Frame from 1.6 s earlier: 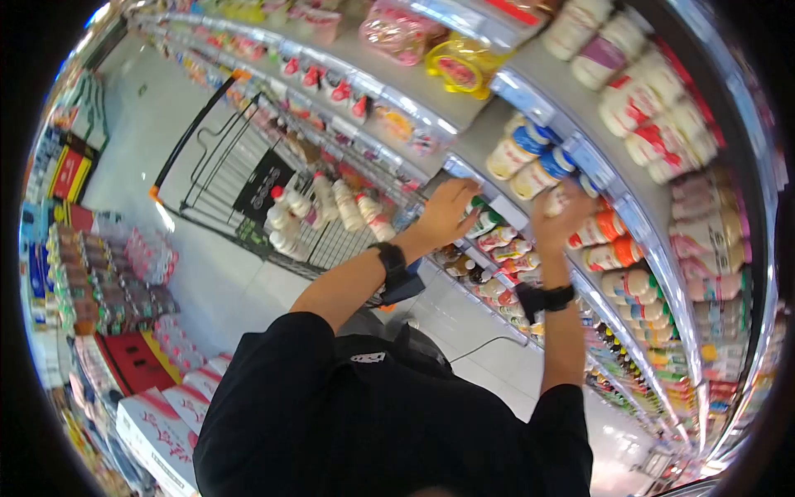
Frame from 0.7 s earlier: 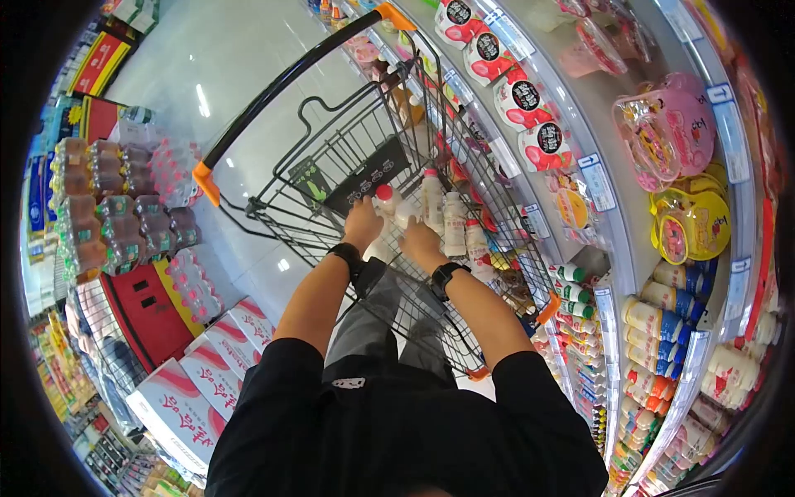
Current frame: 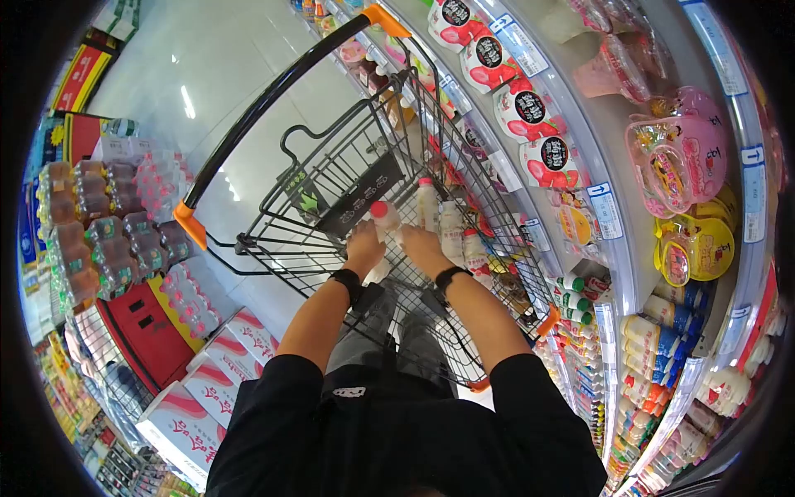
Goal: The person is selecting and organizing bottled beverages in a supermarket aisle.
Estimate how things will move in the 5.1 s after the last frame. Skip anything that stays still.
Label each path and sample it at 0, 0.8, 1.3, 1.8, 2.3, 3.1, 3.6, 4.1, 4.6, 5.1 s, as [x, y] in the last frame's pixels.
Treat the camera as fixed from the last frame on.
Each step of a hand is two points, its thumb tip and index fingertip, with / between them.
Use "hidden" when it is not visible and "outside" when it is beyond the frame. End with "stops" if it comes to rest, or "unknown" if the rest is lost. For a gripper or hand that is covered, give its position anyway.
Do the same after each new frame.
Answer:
white drink bottle with purple label: [405, 236] [562, 376] [612, 434] [610, 436] [635, 436] [647, 417] [699, 407] [743, 347] [749, 326] [751, 316]
left hand: [381, 244]/[373, 224] [543, 411]/[574, 380] [596, 487]/[622, 453] [598, 471]/[616, 443] [617, 475]/[644, 445] [623, 462]/[661, 428] [671, 471]/[706, 448] [722, 414]/[747, 398] [729, 384]/[755, 369] [718, 385]/[744, 369]
right hand: [402, 239]/[406, 230] [594, 400]/[617, 376] [572, 489]/[592, 443] [585, 475]/[616, 481] [605, 472]/[625, 492] [614, 461]/[640, 480] [669, 455]/[694, 428] [711, 373]/[734, 369] [715, 371]/[731, 366] [718, 365]/[725, 361]

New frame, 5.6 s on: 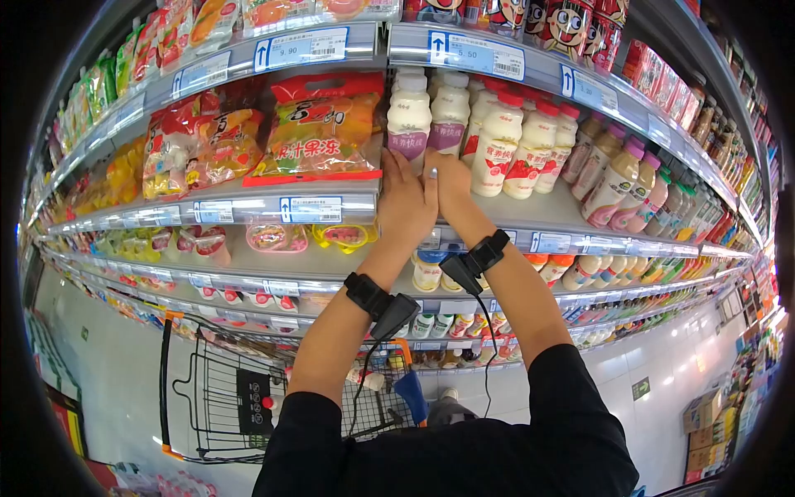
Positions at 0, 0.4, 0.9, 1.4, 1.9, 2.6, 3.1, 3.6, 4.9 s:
white drink bottle with beige label: [314, 459] [314, 459] [314, 459] [314, 459] [314, 459] [314, 459] [275, 452] hidden outside
left hand: [432, 175]/[393, 152] [435, 178]/[396, 153] [436, 175]/[391, 150] [438, 182]/[395, 149] [438, 185]/[399, 147] [379, 434]/[366, 428] [292, 442]/[289, 442] [272, 452]/[271, 451] [347, 416]/[327, 392]
right hand: [422, 171]/[430, 163] [423, 171]/[432, 165] [421, 167]/[432, 161] [416, 172]/[430, 162] [461, 195]/[474, 179] [403, 430]/[400, 422] [314, 447]/[309, 440] [279, 446]/[278, 438] [313, 457]/[310, 430]

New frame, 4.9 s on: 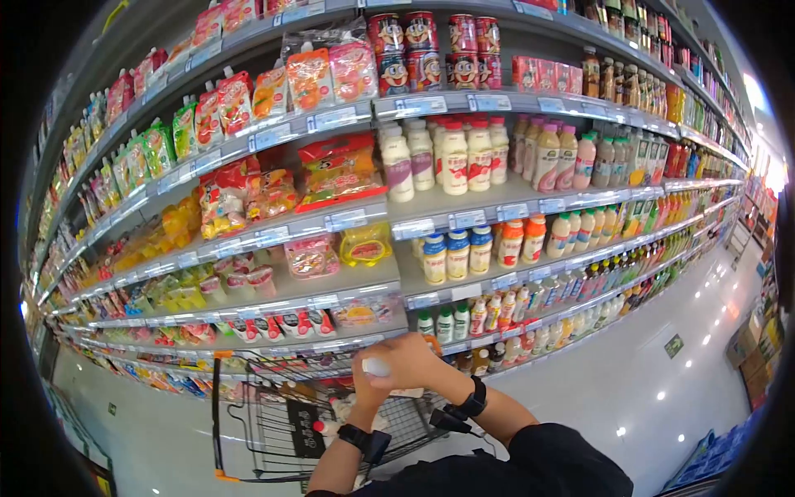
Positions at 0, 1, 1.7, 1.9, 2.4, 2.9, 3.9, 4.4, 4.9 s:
white drink bottle with beige label: [376, 369] [403, 304] [341, 328] [333, 335] [322, 327] [328, 326] [337, 319] [338, 318] [350, 317]
left hand: [395, 372]/[376, 353] [413, 338]/[391, 284] [340, 346]/[364, 309] [332, 347]/[350, 315] [329, 329]/[340, 315] [334, 329]/[346, 313] [337, 322]/[352, 308] [338, 321]/[352, 310] [348, 321]/[363, 308]
right hand: [373, 379]/[368, 358] [413, 362]/[401, 321] [364, 331]/[356, 379] [365, 333]/[347, 385] [330, 343]/[336, 370] [348, 333]/[339, 370] [374, 324]/[343, 365] [381, 328]/[338, 364] [391, 324]/[351, 365]

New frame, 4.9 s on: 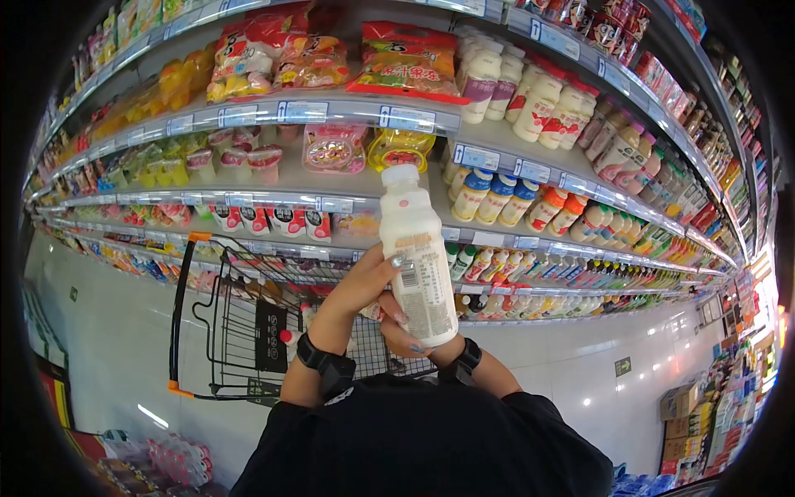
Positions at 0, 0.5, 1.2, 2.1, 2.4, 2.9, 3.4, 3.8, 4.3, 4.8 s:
white drink bottle with beige label: [416, 257] [459, 223] [510, 99] [507, 91] stops
left hand: [400, 255]/[417, 241] [480, 249]/[465, 215] [526, 123]/[516, 95] [506, 116]/[498, 100] [511, 114]/[503, 98] [510, 117]/[508, 106] [507, 121]/[508, 98] [510, 122]/[510, 96] [510, 122]/[511, 99] [505, 123]/[506, 102]
right hand: [461, 278]/[402, 322] [455, 267]/[473, 236] [512, 136]/[535, 123] [522, 127]/[538, 113] [520, 126]/[534, 115] [518, 122]/[524, 112] [518, 123]/[523, 116] [513, 128]/[521, 121] [514, 127]/[517, 116] [509, 129]/[516, 116]

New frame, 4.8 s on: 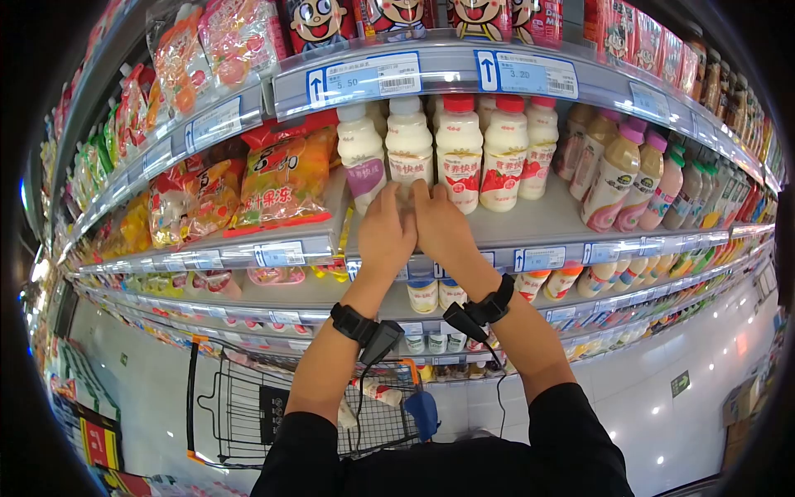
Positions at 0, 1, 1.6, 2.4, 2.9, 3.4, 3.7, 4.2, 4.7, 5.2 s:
left hand: [404, 213]/[395, 183] [419, 214]/[384, 166] [422, 215]/[388, 162] [411, 216]/[385, 175] [372, 346]/[364, 328] [341, 455]/[339, 452] [358, 460]/[357, 461] [363, 468]/[361, 467] [374, 468]/[367, 468] [318, 445]/[315, 442]
right hand: [415, 216]/[422, 193] [420, 215]/[423, 199] [424, 216]/[419, 202] [414, 216]/[415, 202] [422, 268]/[418, 251] [411, 431]/[409, 420] [413, 430]/[413, 422] [413, 434]/[416, 423] [404, 444]/[405, 436] [334, 448]/[338, 445]

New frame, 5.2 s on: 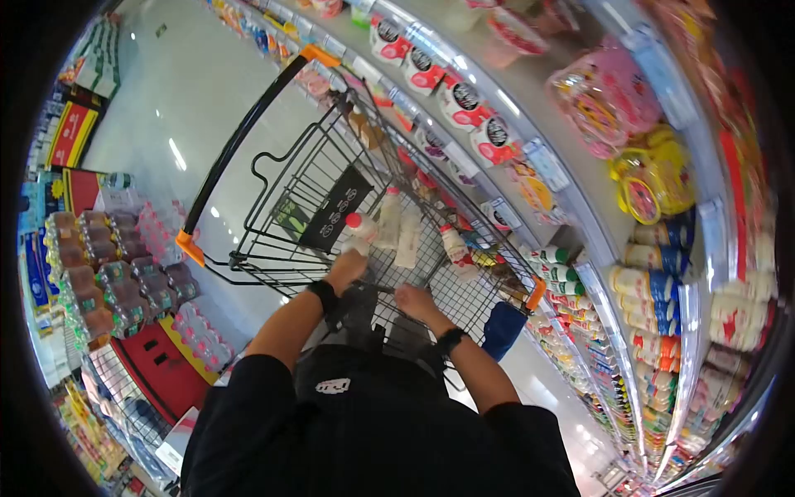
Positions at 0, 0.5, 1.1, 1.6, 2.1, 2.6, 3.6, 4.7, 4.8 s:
white drink bottle with beige label: [354, 246] [358, 245] [372, 255] [441, 282] [527, 430] [551, 479] [603, 435] [615, 425] [640, 418]
left hand: [363, 269]/[359, 261] [358, 258]/[344, 242] [363, 258]/[370, 236] [437, 294]/[466, 264] [547, 466]/[593, 428] outside/[560, 492] [588, 492]/[618, 442] [602, 484]/[654, 467] [628, 470]/[682, 458]
right hand: [394, 299]/[397, 294] [359, 266]/[369, 244] [370, 271]/[385, 254] [408, 286]/[428, 260] [494, 470]/[516, 427] outside [588, 494]/[577, 480] [596, 430]/[639, 401] [622, 414]/[662, 391]

